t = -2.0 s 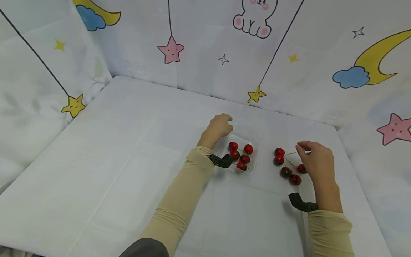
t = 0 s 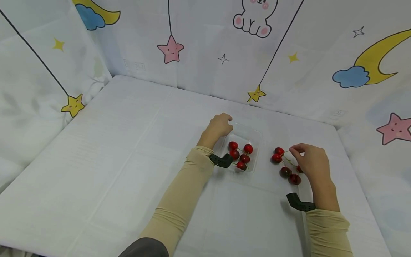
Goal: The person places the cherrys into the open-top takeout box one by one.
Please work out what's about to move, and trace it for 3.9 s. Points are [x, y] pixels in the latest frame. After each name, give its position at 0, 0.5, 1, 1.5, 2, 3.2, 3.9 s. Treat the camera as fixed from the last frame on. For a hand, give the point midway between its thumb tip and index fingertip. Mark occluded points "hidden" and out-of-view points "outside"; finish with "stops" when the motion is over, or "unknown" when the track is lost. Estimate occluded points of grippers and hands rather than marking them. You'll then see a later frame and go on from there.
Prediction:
red cherry with stem: [276, 158] [274, 155] [274, 149] [271, 146] [258, 149] [247, 146] [248, 146]
right hand: [294, 151] [291, 147] [292, 141] [289, 136] [275, 139] [252, 151] [260, 144]

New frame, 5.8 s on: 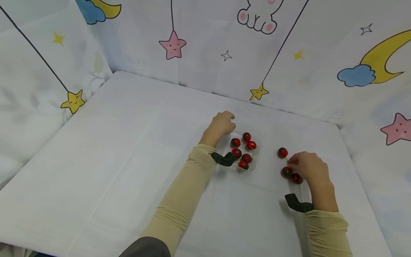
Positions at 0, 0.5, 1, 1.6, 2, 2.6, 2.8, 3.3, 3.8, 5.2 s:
red cherry with stem: [283, 153] [283, 151] [284, 151] [279, 146] [280, 137] [258, 137] [250, 144] [244, 148] stops
right hand: [291, 167] [289, 166] [289, 167] [293, 158] [295, 148] [275, 145] [267, 148] [257, 153] [255, 154] [288, 164]

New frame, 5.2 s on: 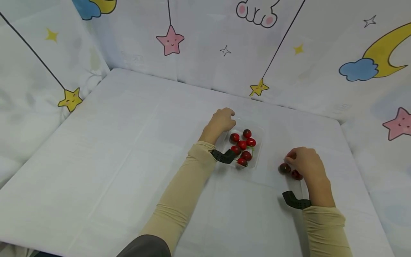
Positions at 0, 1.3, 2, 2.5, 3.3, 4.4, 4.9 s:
dark red cherry with stem: [284, 168] [280, 163] [282, 156] [279, 149] [275, 143] [258, 144] [252, 147]
right hand: [288, 161] [291, 156] [294, 150] [294, 144] [292, 137] [272, 139] [266, 143]

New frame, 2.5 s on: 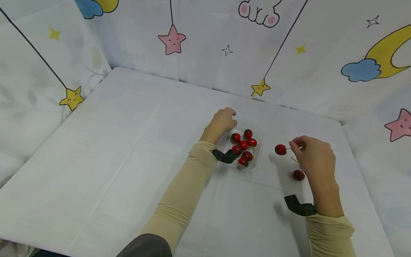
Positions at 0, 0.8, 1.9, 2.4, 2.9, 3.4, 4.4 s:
dark red cherry with stem: [281, 149] [276, 143] [259, 144] [254, 147] [251, 146] [249, 146] [245, 143]
right hand: [295, 144] [293, 137] [274, 139] [267, 143] [261, 145] [258, 148] [254, 151]

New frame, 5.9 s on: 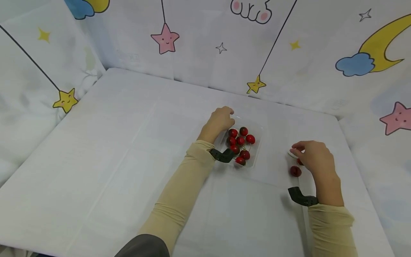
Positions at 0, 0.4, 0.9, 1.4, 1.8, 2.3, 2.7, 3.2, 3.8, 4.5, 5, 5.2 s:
red cherry with stem: [300, 162] hidden hidden hidden [293, 155] [294, 160] [292, 158] [285, 154] [279, 145] [274, 138] [270, 134] [266, 134]
right hand: [294, 151] [291, 154] [291, 155] [292, 153] [293, 152] [296, 148] [296, 147] [295, 145] [294, 141] [291, 136] [288, 132] [284, 132]

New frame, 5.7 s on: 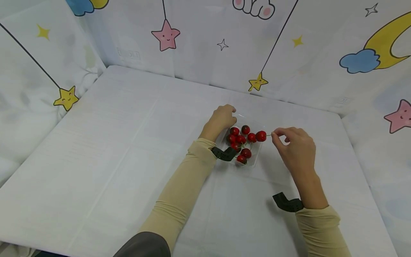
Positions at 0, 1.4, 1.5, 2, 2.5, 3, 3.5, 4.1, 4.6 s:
red cherry with stem: [261, 136] [251, 144] stops
right hand: [277, 133] [263, 141] [262, 141] [260, 142] [258, 144] [255, 147] [253, 149] [269, 142] [287, 147]

